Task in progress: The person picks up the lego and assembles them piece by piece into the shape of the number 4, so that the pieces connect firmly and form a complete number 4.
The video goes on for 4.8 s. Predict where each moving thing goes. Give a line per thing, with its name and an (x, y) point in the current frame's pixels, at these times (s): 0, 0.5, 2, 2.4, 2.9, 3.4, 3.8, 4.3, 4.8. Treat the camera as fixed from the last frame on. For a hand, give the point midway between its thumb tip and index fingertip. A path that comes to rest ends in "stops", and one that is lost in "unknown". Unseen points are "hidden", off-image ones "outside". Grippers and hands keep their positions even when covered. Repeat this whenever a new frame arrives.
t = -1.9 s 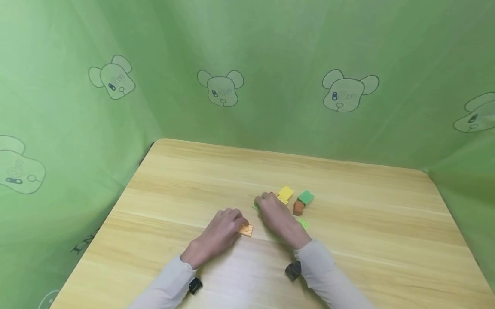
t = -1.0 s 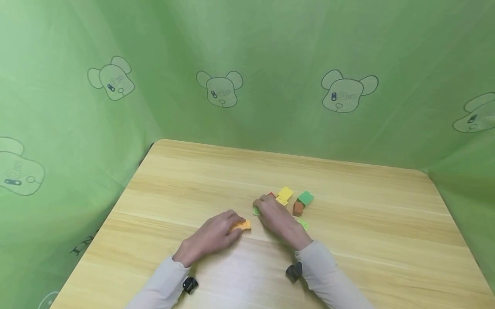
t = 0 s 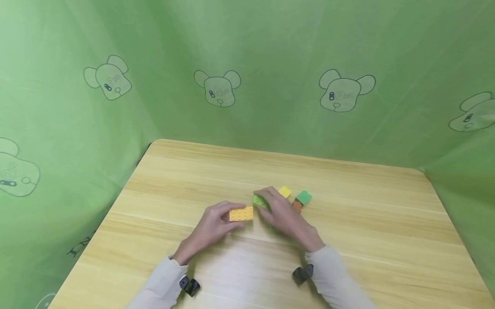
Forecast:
long orange lego plate: (241, 214) (245, 211) (250, 208) (250, 210) (249, 209) (249, 209) (250, 209) stops
left hand: (256, 215) (260, 211) (262, 205) stops

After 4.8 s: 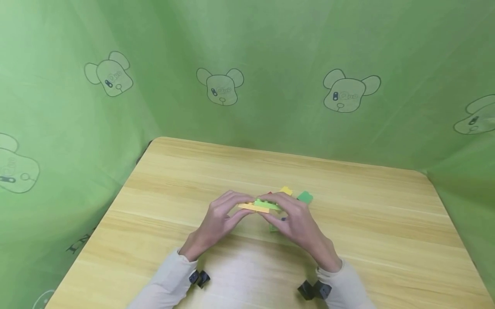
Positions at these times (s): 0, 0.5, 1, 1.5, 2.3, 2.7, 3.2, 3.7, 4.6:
long orange lego plate: (254, 207) (256, 204) (255, 204) (251, 201) stops
long lime green lego plate: (267, 204) (271, 202) (271, 200) (267, 197) stops
small lime green lego plate: hidden hidden hidden (299, 226) (299, 226) (301, 229) (301, 230) (301, 229) (306, 217)
left hand: (266, 206) (269, 202) (272, 201) (268, 199) stops
right hand: (272, 206) (277, 202) (281, 201) (298, 196) (313, 221) (312, 228) (309, 229) (310, 228) (316, 216)

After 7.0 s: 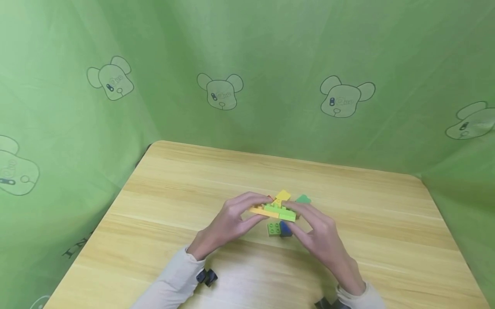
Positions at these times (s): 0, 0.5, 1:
long lime green lego plate: (279, 210) (288, 205) (289, 206)
left hand: (280, 209) (275, 200) (278, 199)

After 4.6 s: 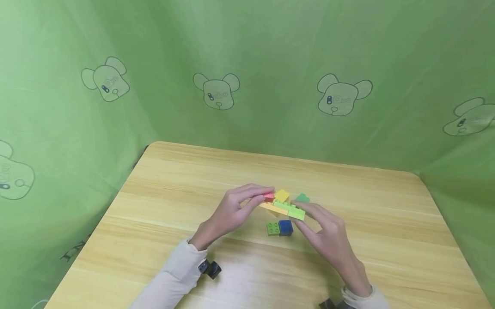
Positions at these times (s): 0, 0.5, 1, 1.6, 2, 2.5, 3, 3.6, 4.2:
long orange lego plate: (274, 208) (273, 210) (273, 210) (271, 211) (270, 211) (267, 212) (268, 213) (262, 211) (257, 210)
long lime green lego plate: (289, 208) (290, 208) (289, 208) (288, 208) (287, 209) (285, 210) (284, 210) (278, 208) (272, 205)
small lime green lego plate: (296, 215) (297, 216) (296, 215) (295, 215) (294, 217) (292, 217) (292, 217) (285, 215) (279, 211)
small red lego plate: (268, 197) (267, 203) (266, 203) (264, 204) (264, 205) (262, 206) (261, 206) (256, 205) (250, 204)
left hand: (280, 194) (284, 207) (283, 208) (281, 208) (281, 209) (286, 211) (286, 211) (283, 210) (279, 207)
right hand: (305, 211) (305, 211) (304, 211) (303, 212) (303, 213) (302, 212) (302, 211) (301, 213) (296, 226)

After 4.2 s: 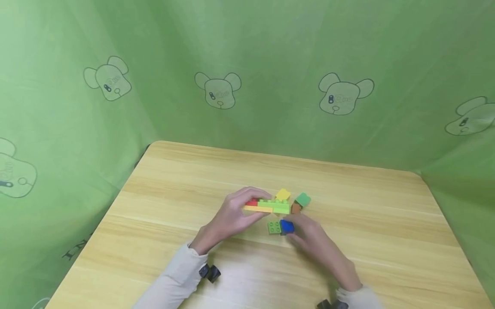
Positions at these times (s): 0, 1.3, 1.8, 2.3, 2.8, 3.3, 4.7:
long orange lego plate: (258, 209) (261, 210) (262, 216) (263, 216) (265, 218) (258, 210) (250, 205)
long lime green lego plate: (274, 204) (273, 205) (276, 210) (276, 210) (278, 211) (272, 204) (263, 198)
small lime green lego plate: (281, 210) (281, 209) (284, 214) (285, 213) (287, 215) (280, 209) (272, 202)
small red lego plate: (251, 203) (254, 207) (255, 211) (255, 212) (257, 214) (252, 207) (244, 202)
blue lego brick: (287, 227) (283, 225) (284, 225) (286, 225) (288, 226) (280, 220) (274, 213)
right hand: (297, 225) (297, 217) (300, 211) (302, 209) (303, 209) (301, 206) (286, 231)

